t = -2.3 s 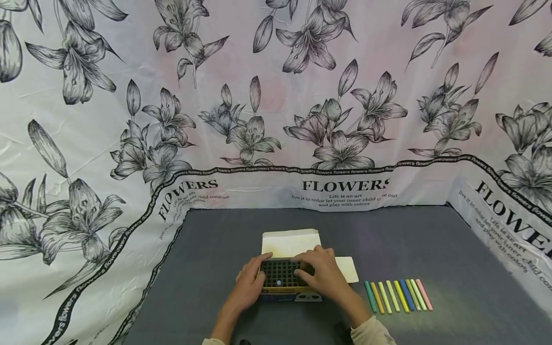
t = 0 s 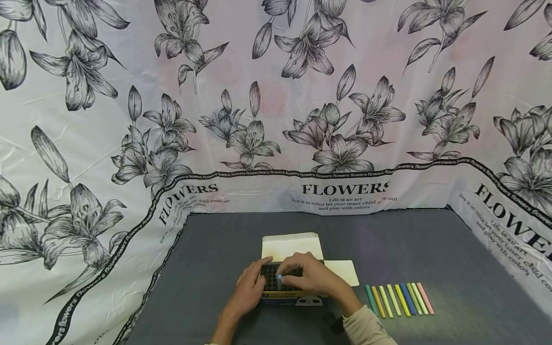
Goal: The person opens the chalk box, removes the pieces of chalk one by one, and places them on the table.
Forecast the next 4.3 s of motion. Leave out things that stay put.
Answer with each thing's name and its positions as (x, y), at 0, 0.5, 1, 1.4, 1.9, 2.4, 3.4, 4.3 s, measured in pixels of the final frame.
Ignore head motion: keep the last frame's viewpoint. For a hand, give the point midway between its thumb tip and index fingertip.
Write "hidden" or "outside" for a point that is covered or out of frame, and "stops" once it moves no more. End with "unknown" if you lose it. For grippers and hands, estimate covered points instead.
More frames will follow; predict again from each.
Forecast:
light blue chalk stick: (279, 283) (290, 274) (310, 269) (326, 266) (343, 264) (367, 265) (424, 285) (438, 307)
right hand: (283, 277) (295, 264) (313, 256) (328, 253) (345, 250) (368, 251) (422, 270) (427, 288)

